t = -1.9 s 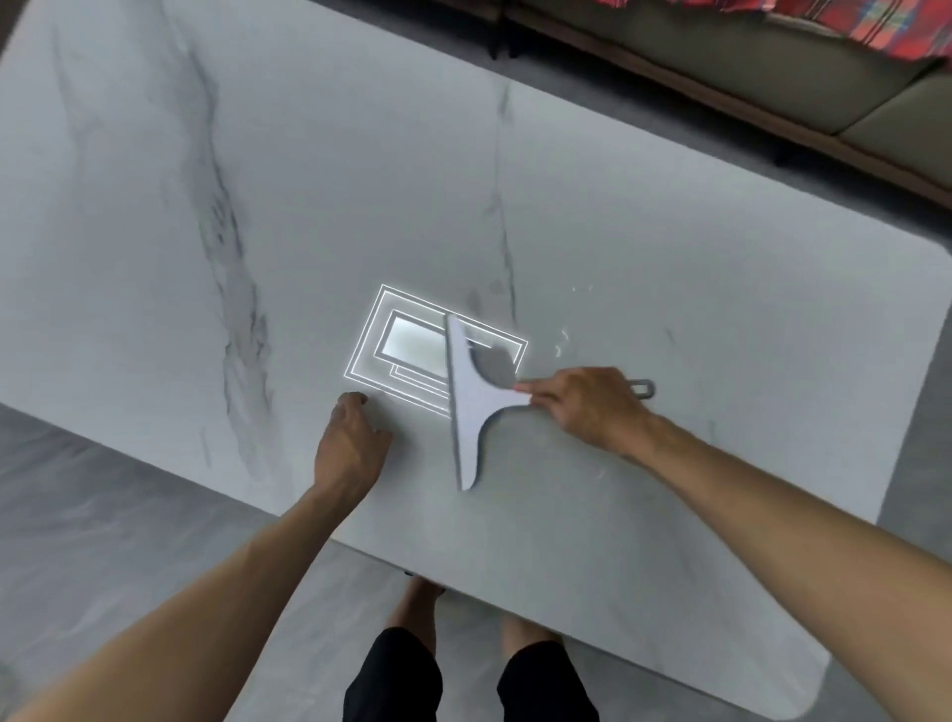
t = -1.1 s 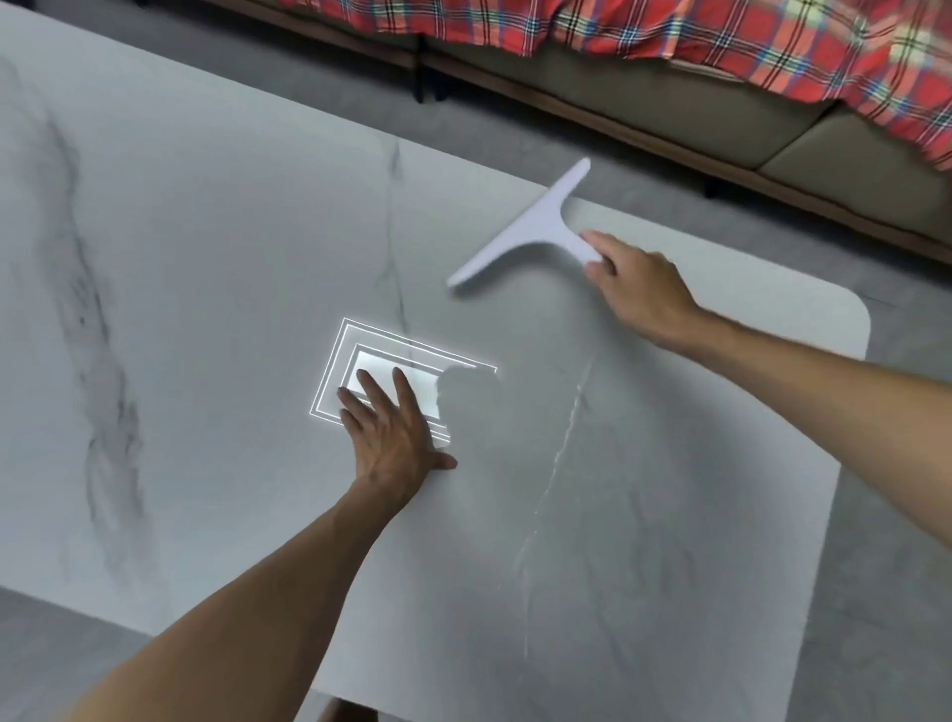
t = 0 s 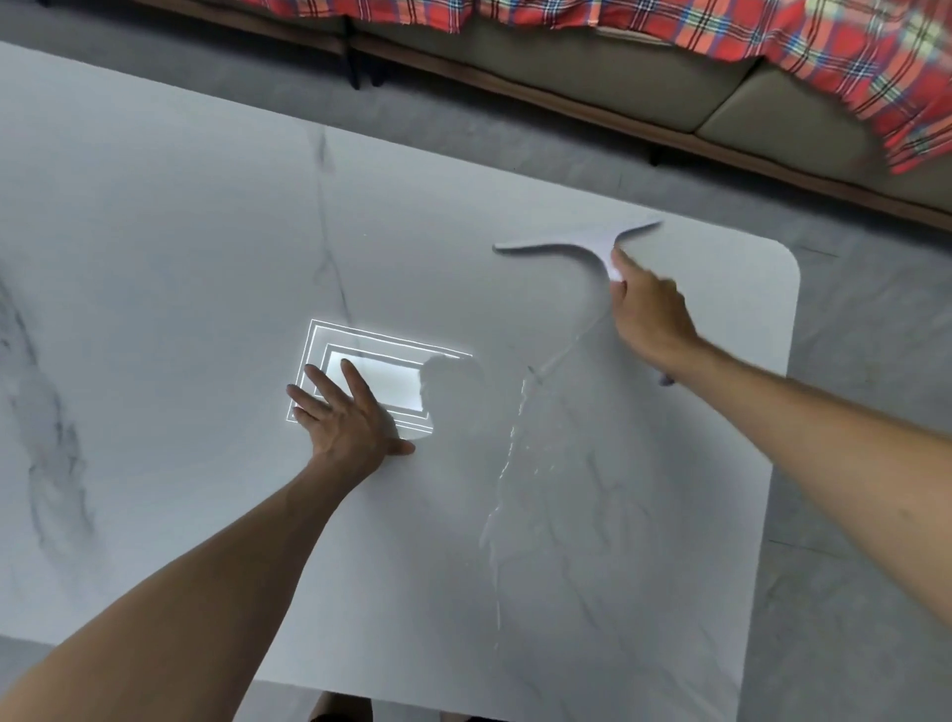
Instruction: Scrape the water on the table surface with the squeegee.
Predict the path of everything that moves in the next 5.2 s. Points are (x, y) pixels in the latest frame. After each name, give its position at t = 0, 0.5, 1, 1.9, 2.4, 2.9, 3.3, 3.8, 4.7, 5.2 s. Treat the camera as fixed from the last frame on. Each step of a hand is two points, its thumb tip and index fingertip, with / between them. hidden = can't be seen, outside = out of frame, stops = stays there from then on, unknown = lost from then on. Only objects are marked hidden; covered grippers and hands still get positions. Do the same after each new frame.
white squeegee with gray handle: (605, 252) (696, 315) (700, 381) (757, 419) (778, 284) (696, 375) (465, 179) (554, 369) (437, 697) (496, 582)
left hand: (418, 438)/(338, 363) (463, 415)/(453, 344) (481, 388)/(465, 347) unknown
right hand: (621, 282)/(611, 252) (712, 331)/(699, 306) (712, 425)/(712, 384) (754, 463)/(756, 432) (782, 301)/(771, 303) (704, 374)/(694, 370) (479, 208)/(461, 186) (586, 413)/(570, 371) (468, 718)/(438, 673) (531, 597)/(509, 564)

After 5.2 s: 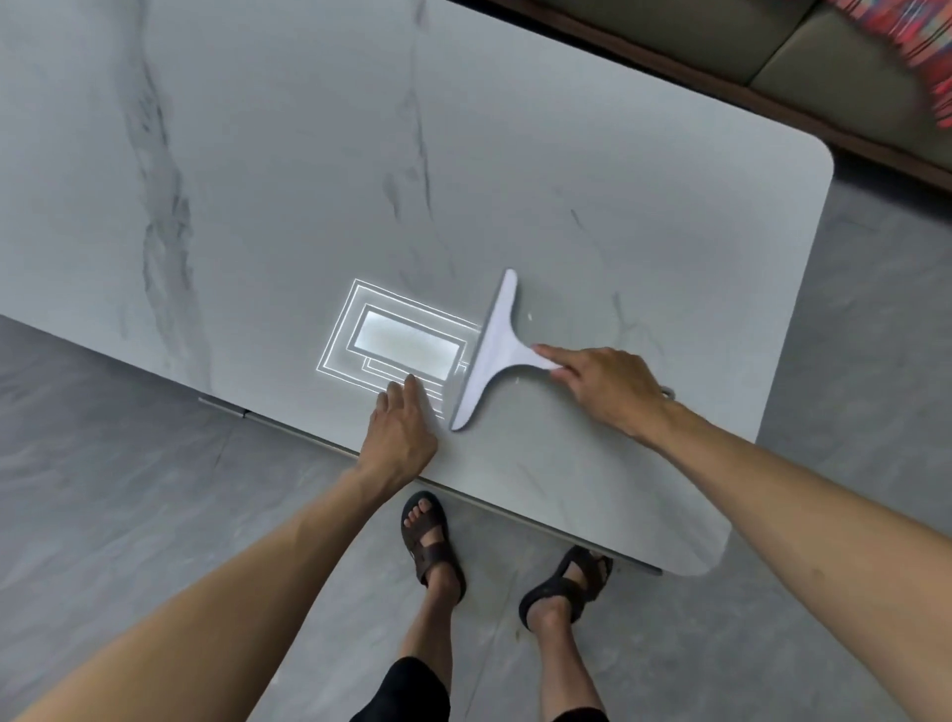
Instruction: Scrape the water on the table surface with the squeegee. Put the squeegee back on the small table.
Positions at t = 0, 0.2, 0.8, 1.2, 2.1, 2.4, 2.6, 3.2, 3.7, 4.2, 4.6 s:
white squeegee with gray handle: (521, 356) (626, 370) (455, 448) (550, 462) (333, 435) (503, 444) (605, 453) (714, 446) (743, 448) outside hidden
left hand: (420, 433)/(410, 379) (451, 434)/(435, 384) (374, 435)/(362, 398) (418, 469)/(418, 430) (278, 441)/(279, 427) (396, 470)/(393, 435) (497, 494)/(490, 458) (568, 515)/(549, 494) (582, 543)/(569, 523) outside unknown
right hand: (550, 366)/(533, 345) (661, 385)/(643, 361) (484, 452)/(465, 424) (582, 469)/(562, 444) (356, 436)/(343, 422) (534, 452)/(515, 426) (644, 463)/(621, 437) (772, 460)/(747, 429) (809, 479)/(790, 487) outside unknown

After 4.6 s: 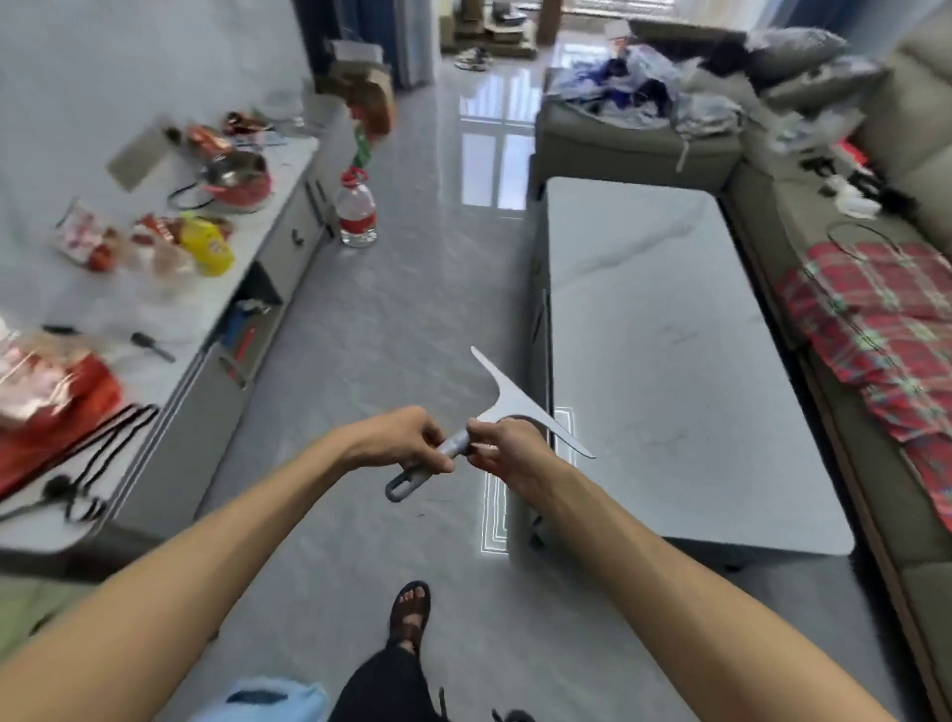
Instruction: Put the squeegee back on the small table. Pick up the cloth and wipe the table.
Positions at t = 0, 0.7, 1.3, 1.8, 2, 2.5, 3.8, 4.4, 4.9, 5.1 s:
white squeegee with gray handle: (495, 414) outside outside outside outside outside outside hidden hidden hidden
gray cloth: hidden outside outside outside outside outside (528, 715) (771, 579) (795, 476) (772, 471)
left hand: (451, 469)/(435, 468) outside outside outside outside outside outside (701, 502)/(705, 501) (692, 466)/(692, 462) (656, 449)/(649, 440)
right hand: (468, 429)/(469, 430) outside outside outside outside outside outside (794, 547)/(790, 552) (816, 454)/(812, 458) (759, 455)/(764, 463)

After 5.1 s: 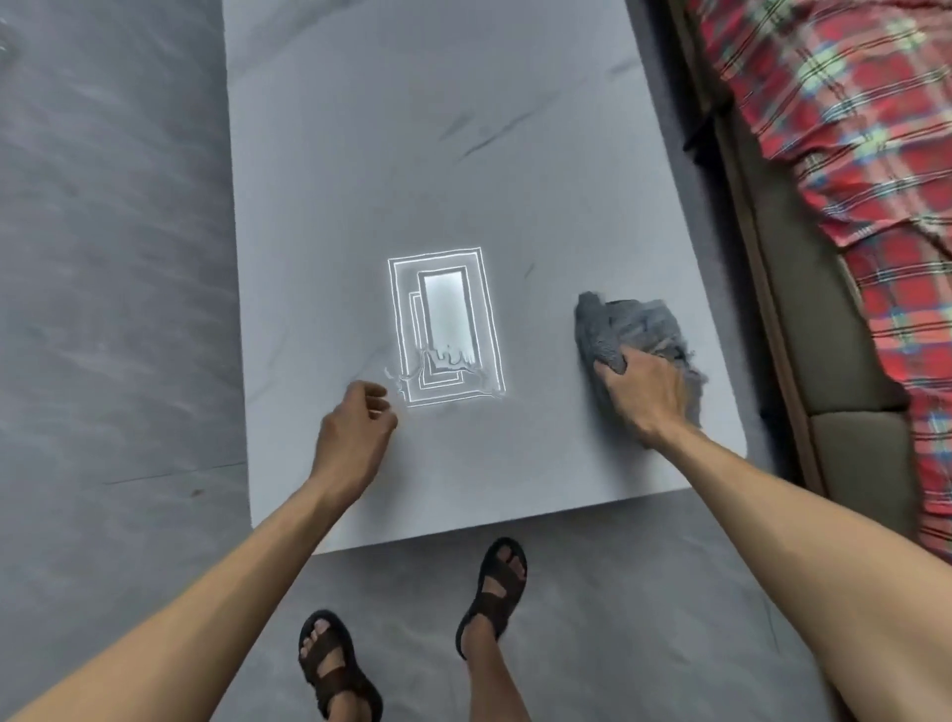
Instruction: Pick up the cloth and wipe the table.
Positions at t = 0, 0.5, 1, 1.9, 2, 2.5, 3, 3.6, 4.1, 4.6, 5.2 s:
gray cloth: (637, 357) (576, 352) (347, 347) (347, 424) (371, 426) (627, 405) (516, 436) (345, 489) (607, 447) (589, 438) (541, 403)
left hand: (376, 412)/(374, 390) (264, 381)/(236, 386) (205, 388)/(224, 389) (283, 427)/(258, 408) (312, 432)/(286, 407) (376, 427)/(346, 413) (261, 442)/(254, 428) (262, 472)/(241, 453) (436, 456)/(415, 429) (403, 436)/(397, 422) (271, 482)/(261, 459)
right hand: (597, 357)/(609, 364) (513, 334)/(532, 316) (282, 405)/(280, 388) (314, 453)/(308, 415) (351, 449)/(342, 413) (613, 400)/(639, 378) (476, 412)/(515, 411) (292, 549)/(293, 494) (592, 462)/(597, 423) (541, 417)/(575, 411) (523, 402)/(541, 376)

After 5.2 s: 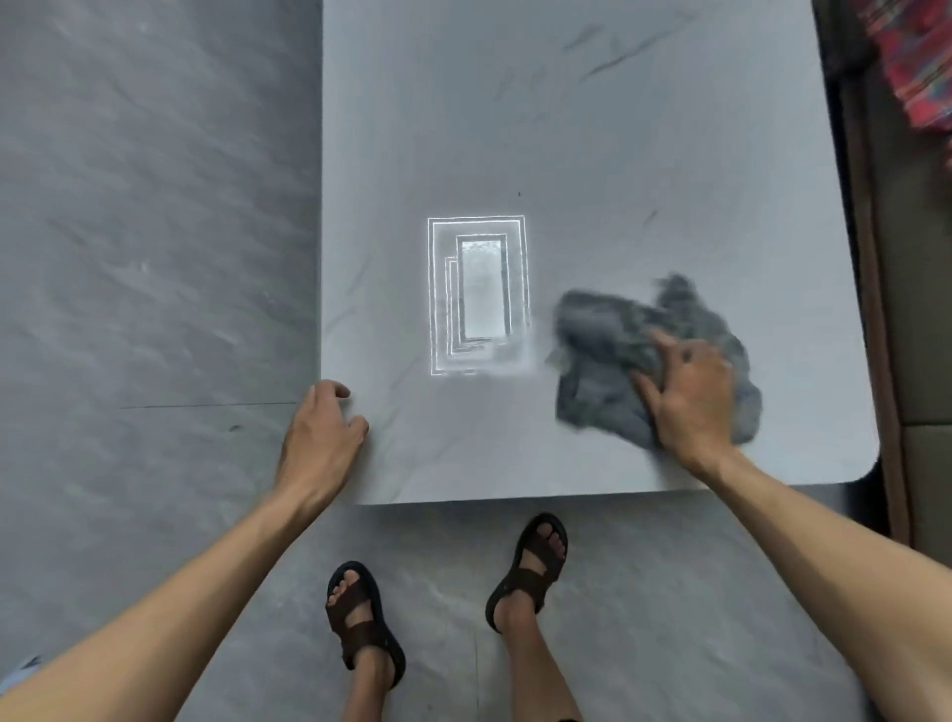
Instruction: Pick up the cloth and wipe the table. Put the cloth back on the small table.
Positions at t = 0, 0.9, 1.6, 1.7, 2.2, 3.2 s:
gray cloth: (654, 368) (161, 526) outside outside outside outside
left hand: (352, 417)/(339, 392) (145, 591)/(141, 557) outside outside outside outside
right hand: (634, 365)/(657, 338) (169, 503)/(172, 496) outside outside outside outside

